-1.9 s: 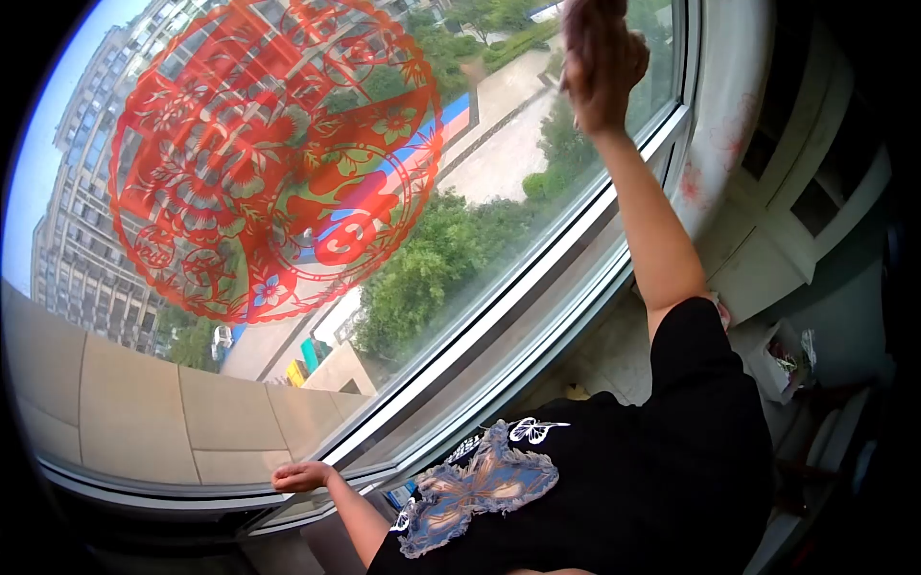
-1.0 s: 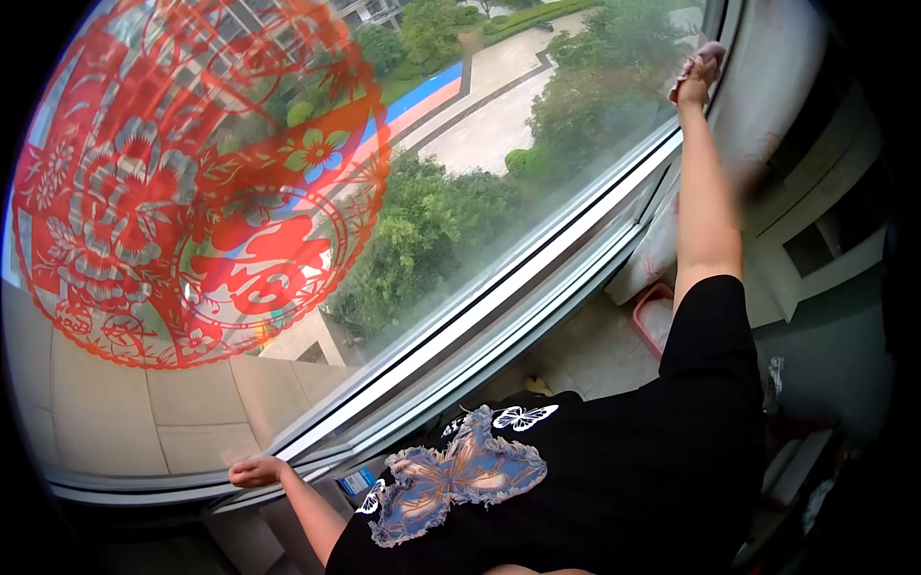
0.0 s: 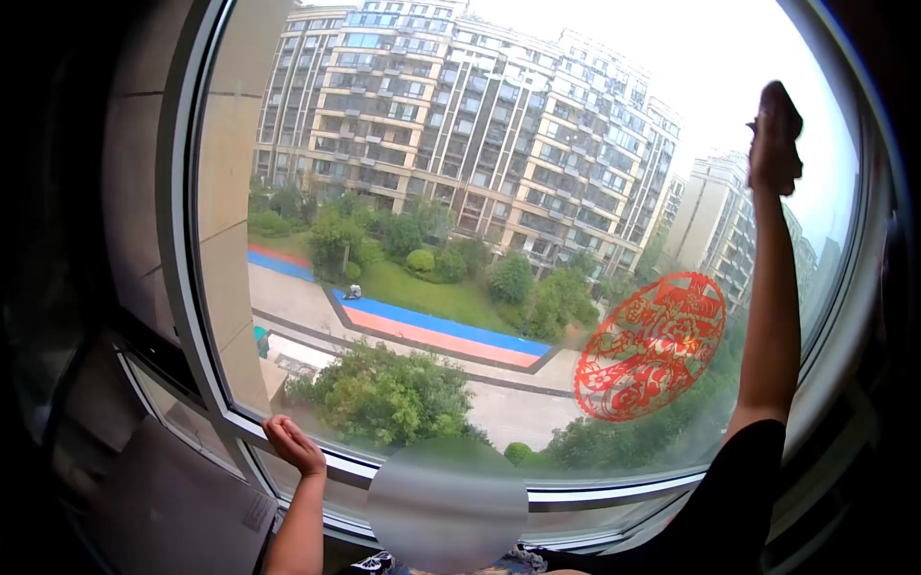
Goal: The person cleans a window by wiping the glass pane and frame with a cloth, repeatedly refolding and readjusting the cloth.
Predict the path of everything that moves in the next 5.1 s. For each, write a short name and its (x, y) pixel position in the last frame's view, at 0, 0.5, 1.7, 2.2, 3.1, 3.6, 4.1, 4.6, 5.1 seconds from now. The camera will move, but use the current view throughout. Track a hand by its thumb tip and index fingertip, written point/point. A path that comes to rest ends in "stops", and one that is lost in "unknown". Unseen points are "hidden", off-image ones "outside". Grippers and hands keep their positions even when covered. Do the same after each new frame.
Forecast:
pink cleaning cloth: (779, 122) (289, 87) (818, 267) (732, 315) (261, 409) (453, 477) (498, 491) (635, 489) (591, 494)
left hand: (284, 421)/(287, 422) (285, 424)/(292, 434) (290, 421)/(293, 431) (296, 422)/(300, 432) (292, 484)/(298, 495) (322, 457)/(324, 466) (359, 453)/(358, 459) (371, 454)/(363, 462) (341, 451)/(332, 459)
right hand: (773, 113)/(784, 107) (309, 119)/(277, 104) (818, 249)/(816, 246) outside (263, 438)/(243, 422) (450, 497)/(436, 486) (493, 503)/(485, 493) (638, 491)/(635, 483) (589, 503)/(586, 494)

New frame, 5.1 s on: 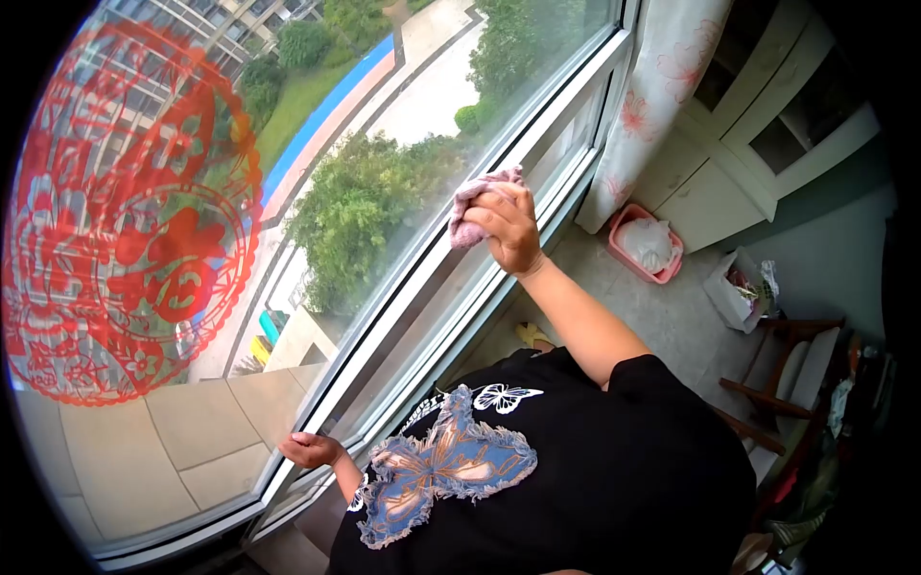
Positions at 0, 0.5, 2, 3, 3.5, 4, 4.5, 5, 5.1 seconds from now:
pink cleaning cloth: (478, 204) (579, 78) outside (333, 243) (178, 390) (164, 451) (220, 444) (262, 437) (264, 432)
left hand: (291, 436)/(300, 440) (286, 452)/(294, 457) (300, 412)/(303, 414) (310, 402)/(309, 403) (314, 399)/(310, 399) (315, 402)/(311, 403) (310, 408)/(311, 410) (314, 399)/(307, 400) (315, 398)/(307, 400)
right hand: (488, 215)/(470, 212) (581, 82)/(572, 72) (483, 6)/outside (328, 260)/(314, 219) (212, 400)/(176, 410) (186, 449)/(176, 465) unknown

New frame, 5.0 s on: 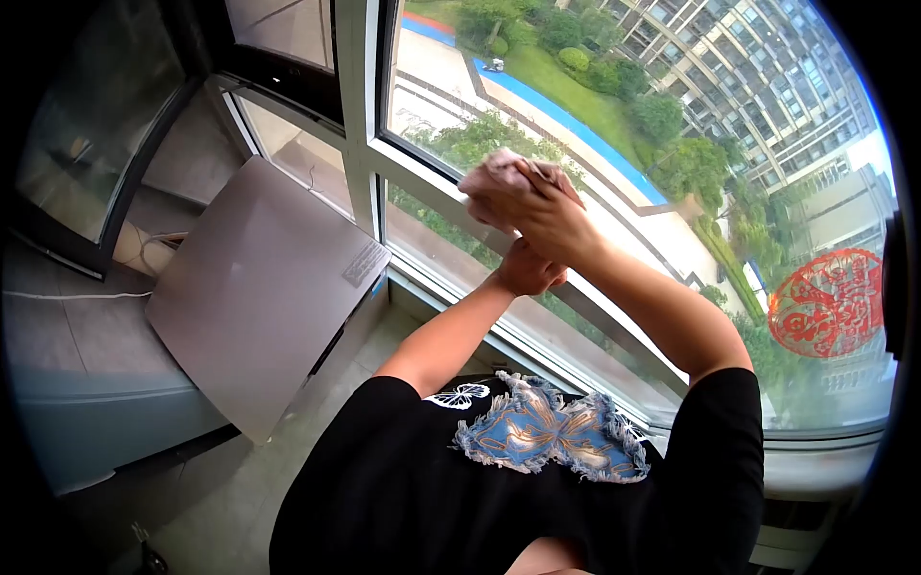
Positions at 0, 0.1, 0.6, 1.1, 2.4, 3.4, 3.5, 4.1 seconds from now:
pink cleaning cloth: (507, 180) (512, 184) (398, 8) (410, 132) hidden hidden hidden hidden
left hand: (563, 263)/(567, 258) (563, 264)/(566, 258) (562, 263)/(564, 261) (559, 267)/(569, 247) (552, 267)/(552, 264) stops
right hand: (524, 199)/(494, 181) (532, 214)/(499, 200) outside (416, 172)/(395, 149) unknown

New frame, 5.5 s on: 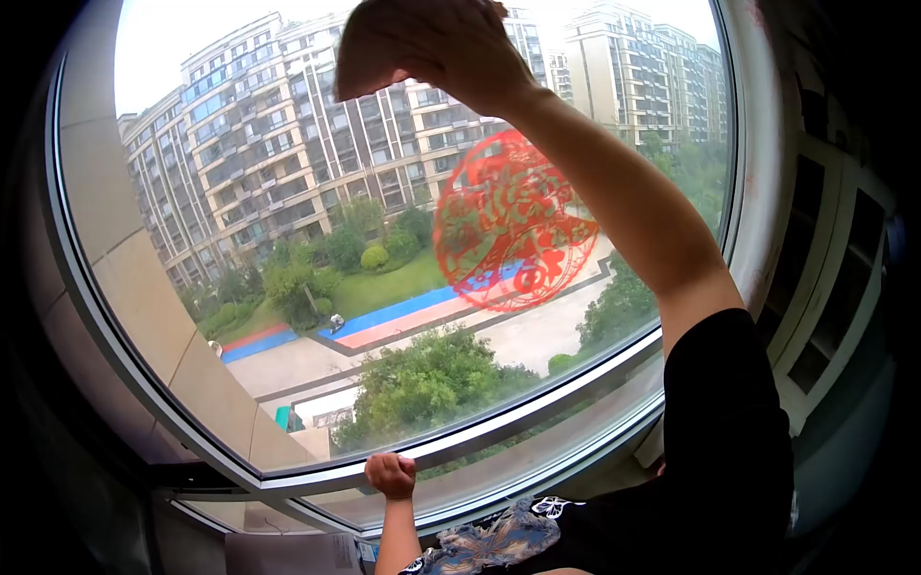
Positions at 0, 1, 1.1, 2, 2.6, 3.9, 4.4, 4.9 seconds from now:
pink cleaning cloth: (389, 43) (687, 76) (651, 45) outside (728, 76) outside (647, 159) (695, 247)
left hand: (398, 457)/(395, 462) (401, 441)/(407, 450) (397, 438)/(404, 448) (513, 360)/(513, 367) (584, 326)/(585, 332) (516, 383)/(517, 390) unknown
right hand: (400, 62)/(379, 17) (669, 69)/(676, 59) (631, 45)/(641, 25) (486, 8)/outside (726, 79)/(727, 64) outside unknown

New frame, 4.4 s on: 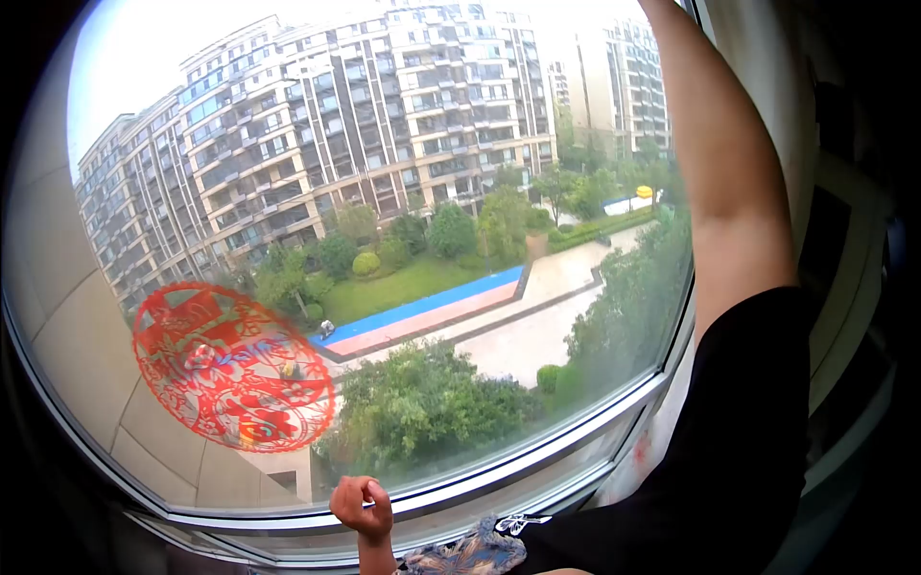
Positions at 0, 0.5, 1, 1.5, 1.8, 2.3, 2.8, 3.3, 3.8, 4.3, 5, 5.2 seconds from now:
pink cleaning cloth: (344, 304) (595, 363) (655, 373) (471, 488) (363, 519) (367, 540) (335, 560) (336, 564) (334, 563) (318, 565) (340, 555) (328, 555)

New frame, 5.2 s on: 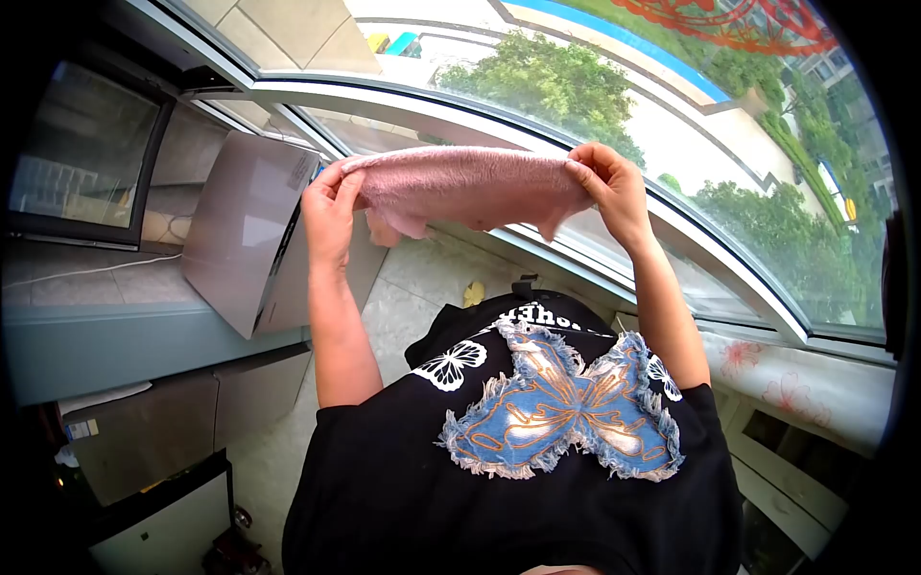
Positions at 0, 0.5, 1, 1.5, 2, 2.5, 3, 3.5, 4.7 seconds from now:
pink cleaning cloth: (468, 187) (528, 226) (480, 217) (465, 212) (504, 234) (480, 235) (517, 223) (545, 237) (499, 225)
left hand: (359, 174)/(370, 161) (522, 220)/(511, 175) (481, 179)/(486, 166) (390, 155)/(382, 155) (497, 214)/(493, 204) (433, 178)/(437, 183) (534, 258)/(531, 240) (500, 242)/(509, 225) (404, 209)/(397, 203)
right hand: (569, 162)/(570, 166) (510, 176)/(507, 136) (504, 256)/(504, 239) (514, 196)/(501, 191) (497, 222)/(483, 201) (525, 216)/(519, 203) (524, 216)/(518, 193) (579, 220)/(541, 210) (615, 205)/(607, 191)

